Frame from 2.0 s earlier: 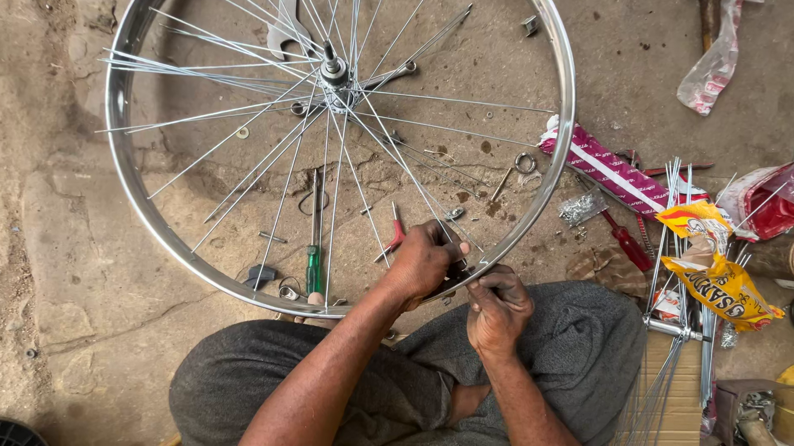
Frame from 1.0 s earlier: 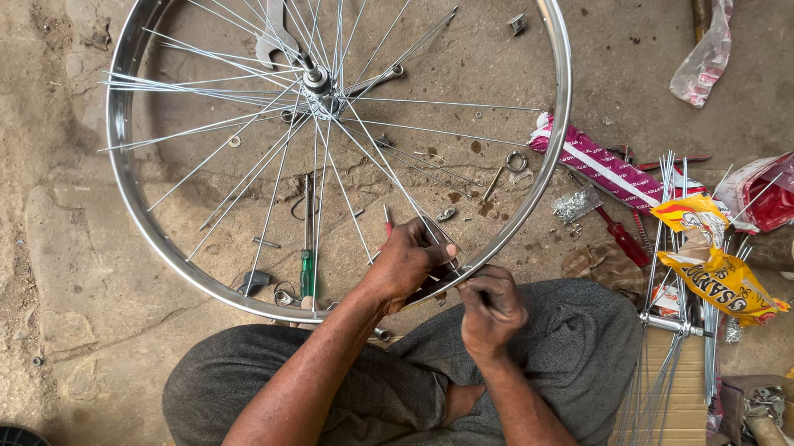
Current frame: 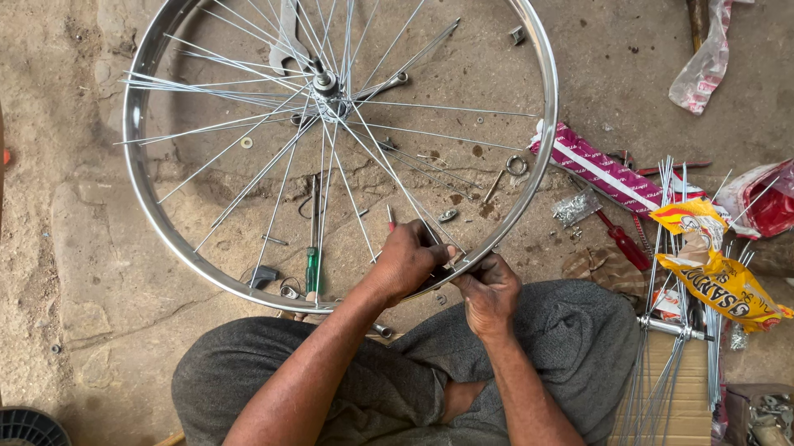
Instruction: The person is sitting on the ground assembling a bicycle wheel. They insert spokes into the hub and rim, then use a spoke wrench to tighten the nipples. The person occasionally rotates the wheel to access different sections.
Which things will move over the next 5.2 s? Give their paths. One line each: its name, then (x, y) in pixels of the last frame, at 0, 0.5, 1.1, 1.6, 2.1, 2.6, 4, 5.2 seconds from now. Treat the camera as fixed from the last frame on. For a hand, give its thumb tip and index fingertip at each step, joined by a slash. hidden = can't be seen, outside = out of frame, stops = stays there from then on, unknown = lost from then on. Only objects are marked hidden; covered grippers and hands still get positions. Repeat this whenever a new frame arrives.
silver spoked bicycle wheel: (331, 97) (340, 112) (350, 116) (352, 114) (352, 112) (354, 115) (341, 109) (357, 109)
left hand: (453, 249)/(436, 253) (441, 239)/(425, 249) (456, 252)/(443, 265) (465, 265)/(454, 269) (465, 262)/(448, 272) (458, 250)/(436, 267) (436, 229)/(429, 241) (450, 264)/(439, 268)

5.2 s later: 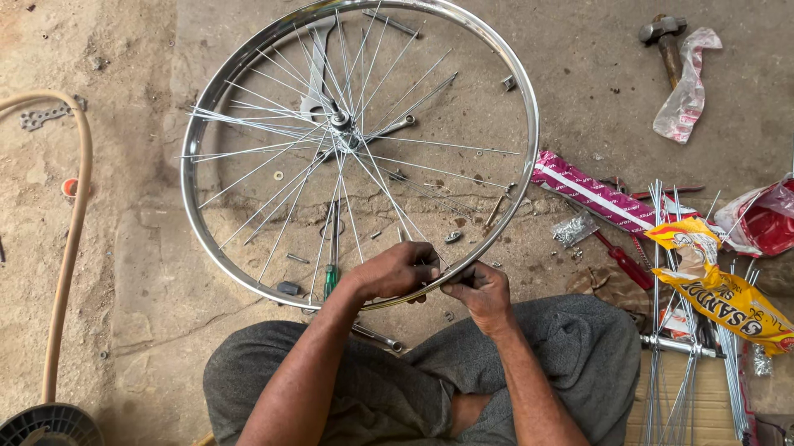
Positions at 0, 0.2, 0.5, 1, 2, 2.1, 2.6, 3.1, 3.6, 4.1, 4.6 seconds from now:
silver spoked bicycle wheel: (347, 135) (348, 142) (347, 146) (348, 143) (368, 145) (368, 145) (368, 145) (365, 134) (354, 142) stops
left hand: (438, 272)/(430, 278) (443, 268)/(432, 281) (438, 273)/(427, 279) (425, 254)/(425, 255) (442, 277)/(428, 269) (437, 279)/(429, 278) (397, 200)/(403, 202) outside outside outside (232, 8)/(235, 11)
right hand: (447, 290)/(450, 281) (449, 290)/(453, 283) (444, 295)/(446, 285) (488, 247)/(499, 229) (429, 259)/(435, 247) (424, 254)/(426, 243) (420, 274)/(423, 266) (415, 275)/(413, 254) (415, 294)/(405, 266) (418, 295)/(411, 268) (418, 283)/(416, 270)

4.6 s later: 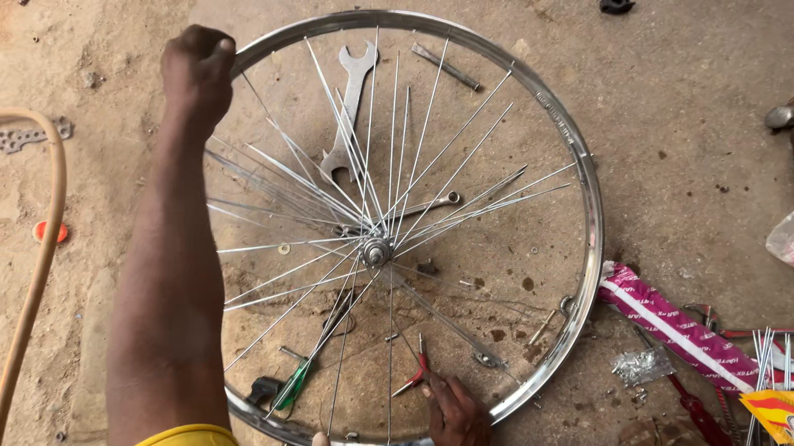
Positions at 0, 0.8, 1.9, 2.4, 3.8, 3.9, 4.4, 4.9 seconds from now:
silver spoked bicycle wheel: (375, 248) (376, 253) (379, 248) (362, 261) (352, 255) (351, 256) (342, 252) (338, 251)
left hand: (227, 39)/(232, 39) (236, 90)/(240, 72) (201, 220)/(177, 180) (187, 264)/(177, 245) (244, 333)/(224, 316) (243, 329)/(224, 316) (238, 329)/(226, 316) (216, 362)/(233, 343)
right hand: (431, 392)/(430, 372) (443, 395)/(444, 372) (452, 380)/(454, 362) (452, 375)/(457, 360) (251, 308)/(259, 305) (249, 308)/(258, 304) (250, 304)/(260, 309) (268, 339)/(270, 334)

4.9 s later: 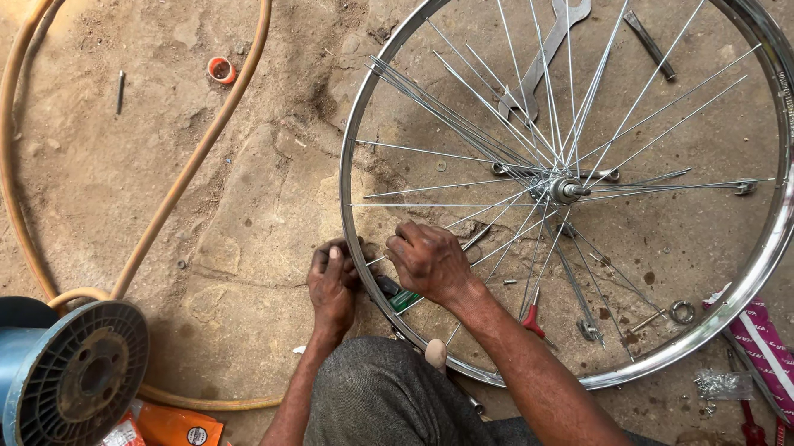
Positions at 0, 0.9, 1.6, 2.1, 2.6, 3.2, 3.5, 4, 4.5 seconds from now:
left hand: (337, 250)/(345, 240) (360, 176)/(345, 144) (359, 174)/(348, 150) (363, 118)/(352, 90) (375, 112)/(373, 84) (370, 96)/(369, 72) (410, 45)/(412, 23) (416, 46)/(413, 38) outside
right hand: (392, 249)/(395, 245) (420, 175)/(424, 159) (425, 168)/(427, 159) (424, 171)/(425, 161) (426, 167)/(427, 157) (425, 169)/(426, 157) (425, 167)/(426, 158) (430, 166)/(426, 159) (430, 159)/(428, 157)

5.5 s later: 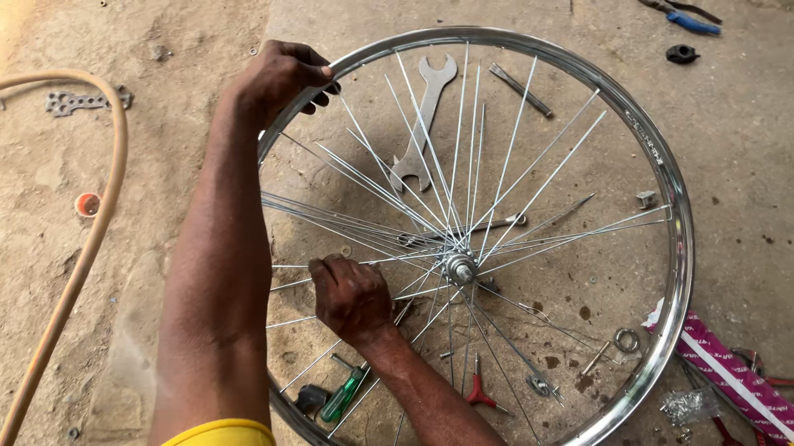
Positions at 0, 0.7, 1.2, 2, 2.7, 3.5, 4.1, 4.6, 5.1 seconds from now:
silver spoked bicycle wheel: (457, 263) (453, 263) (453, 264) (447, 267) (444, 270) (439, 243) (439, 243) (439, 243) (432, 239)
left hand: (329, 71)/(334, 75) (395, 23)/(388, 35) (393, 33)/(391, 17) (478, 7)/(480, 11) (477, 32)/(476, 28) (468, 348)/(456, 331) (475, 404)/(456, 380) (461, 416)/(465, 402) (449, 441)/(446, 441)
right hand: (322, 264)/(320, 257) (310, 276)/(318, 270) (303, 278)/(315, 266) (296, 291)/(312, 276) (303, 292)/(316, 279) (451, 361)/(456, 358) (563, 442)/(563, 434) (570, 411)/(570, 402) (613, 417)/(618, 409)

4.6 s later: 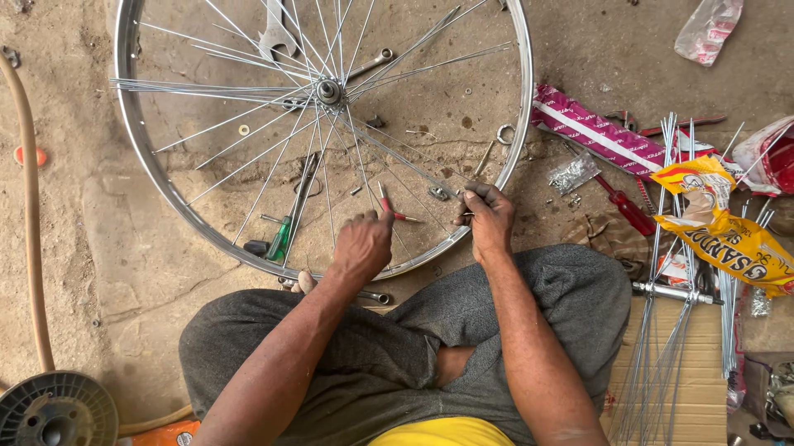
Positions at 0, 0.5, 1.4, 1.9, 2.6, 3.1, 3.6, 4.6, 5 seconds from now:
silver spoked bicycle wheel: (328, 94) (327, 96) (332, 90) (318, 71) (318, 72) (313, 78) (308, 79) (311, 70) (312, 63)
left hand: (381, 229)/(384, 220) (387, 260)/(387, 263) (432, 243)/(422, 251) (415, 234)/(405, 240) (407, 232)/(399, 238) (411, 231)/(393, 223) (422, 187)/(425, 195) (423, 196)/(417, 202) (426, 200)/(418, 203)
right hand: (466, 194)/(464, 187) (514, 197)/(517, 189) (512, 179)/(512, 160) (505, 174)/(499, 158) (501, 173)/(495, 158) (493, 178)/(487, 168) (478, 190)/(473, 181) (453, 231)/(452, 225) (438, 234)/(447, 233)

